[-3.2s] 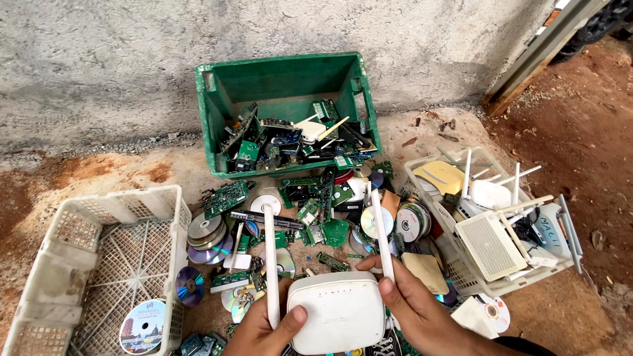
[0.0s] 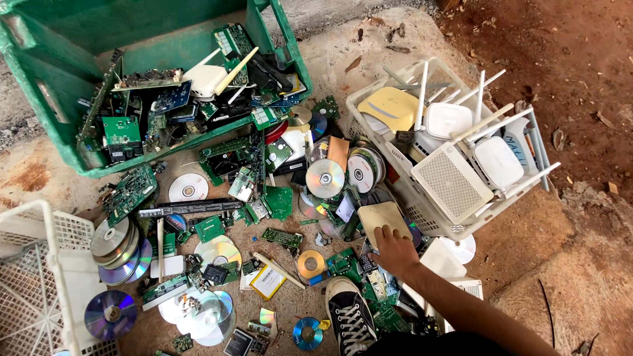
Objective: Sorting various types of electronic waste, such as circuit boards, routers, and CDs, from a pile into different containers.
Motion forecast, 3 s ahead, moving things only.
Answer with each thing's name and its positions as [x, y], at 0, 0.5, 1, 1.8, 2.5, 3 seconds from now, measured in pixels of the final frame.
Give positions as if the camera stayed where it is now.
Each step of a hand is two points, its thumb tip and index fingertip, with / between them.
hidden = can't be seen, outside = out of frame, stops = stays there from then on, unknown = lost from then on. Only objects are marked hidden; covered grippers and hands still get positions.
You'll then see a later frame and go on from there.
flat beige router: [384, 223] [385, 217] [372, 213] [266, 308] [236, 308] [253, 274]
right hand: [370, 254]/[380, 236] [379, 238]/[383, 232] [397, 203]/[392, 205] [361, 251]/[326, 236] [360, 241]/[363, 185] [370, 236]/[362, 173]

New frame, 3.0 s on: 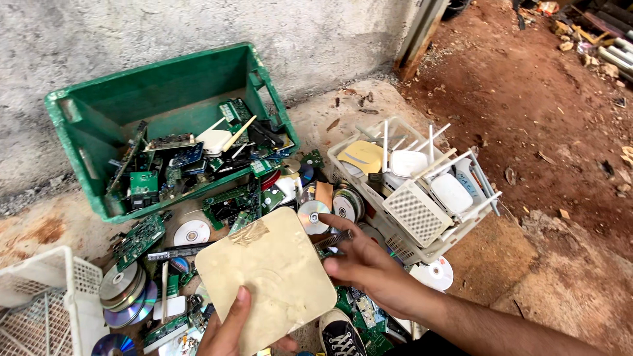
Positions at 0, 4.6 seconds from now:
flat beige router: [265, 279] [397, 145]
right hand: [341, 248]/[336, 210] [352, 234]/[318, 233]

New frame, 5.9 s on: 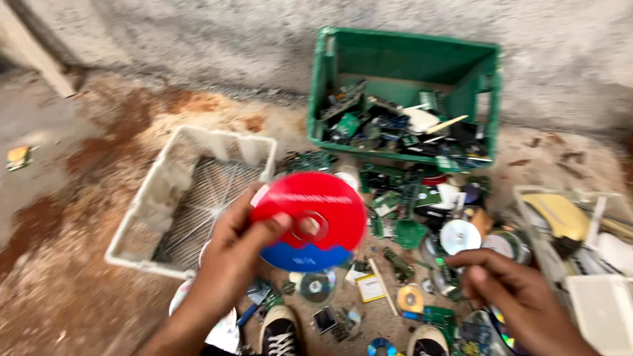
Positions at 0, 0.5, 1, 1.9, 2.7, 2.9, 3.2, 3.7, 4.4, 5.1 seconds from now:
red and blue motherboard driver CD: [308, 223] [192, 229] [219, 252] stops
Brainy Baby English disc: [315, 285] [315, 285] [315, 285] [315, 285] [315, 285] [315, 285] [324, 290] [327, 292] [327, 287] [355, 258]
left hand: [284, 218]/[287, 200] [182, 221]/[185, 208] [219, 251]/[215, 232] [220, 251]/[219, 232] [220, 249]/[218, 228] [220, 249]/[217, 229] [219, 250]/[217, 230] [219, 250]/[217, 229] [220, 250]/[217, 229] [234, 268]/[221, 231]
right hand: [473, 270]/[450, 266] [465, 270]/[449, 254] [466, 279]/[455, 264] [343, 311]/[344, 306] [303, 270]/[292, 263] [308, 272]/[296, 265] [316, 287]/[306, 269] [332, 294]/[316, 274] [331, 285]/[336, 278] [370, 273]/[382, 277]

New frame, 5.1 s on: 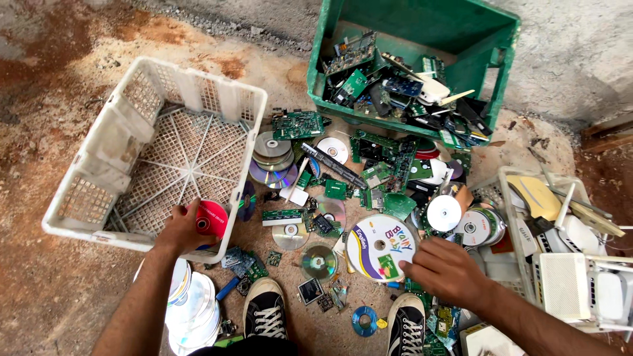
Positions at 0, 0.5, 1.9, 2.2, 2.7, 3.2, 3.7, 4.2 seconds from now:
Brainy Baby English disc: [381, 247] [455, 293] [492, 291] [469, 289] [254, 173] [176, 211] [197, 217] [200, 217]
left hand: [217, 244]/[199, 200] [245, 166]/[232, 141] [438, 257]/[434, 233] [415, 240]/[412, 228] [229, 140]/[238, 156] [158, 179]/[172, 188] [180, 193]/[184, 196] [191, 203]/[185, 195]
right hand: [398, 265]/[413, 270] [491, 313]/[499, 311] [527, 279]/[526, 299] [506, 279]/[500, 292] [470, 243]/[447, 233] [453, 247]/[439, 230] [444, 240]/[431, 232] [425, 248]/[413, 239]

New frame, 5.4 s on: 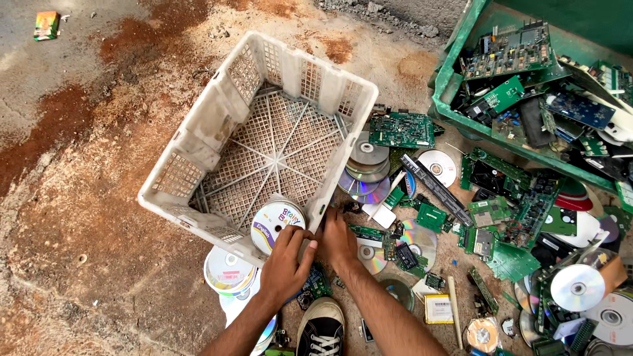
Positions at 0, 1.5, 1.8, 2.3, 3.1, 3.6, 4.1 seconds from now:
silver DVD with handwriting and purple underside: hidden outside outside outside [394, 203] [254, 204] [273, 218]
left hand: [312, 243]/[312, 239] outside outside outside [435, 192]/[439, 201] [248, 179]/[255, 193] [270, 194]/[263, 189]
right hand: [317, 224]/[326, 217] outside outside outside outside unknown

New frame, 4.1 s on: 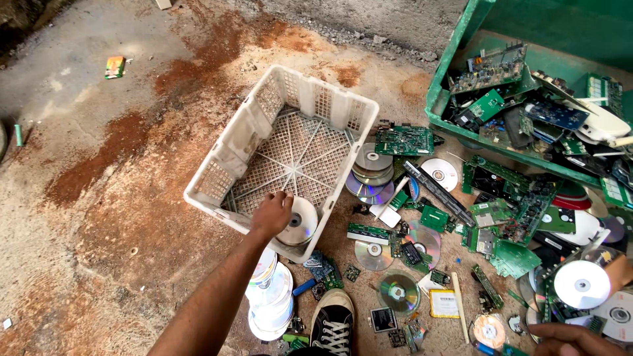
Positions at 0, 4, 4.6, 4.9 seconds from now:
silver DVD with handwriting and purple underside: [295, 221] [324, 237] stops
white GT-PRO CD-R: [617, 314] outside outside outside
left hand: [292, 195]/[286, 193] outside outside outside

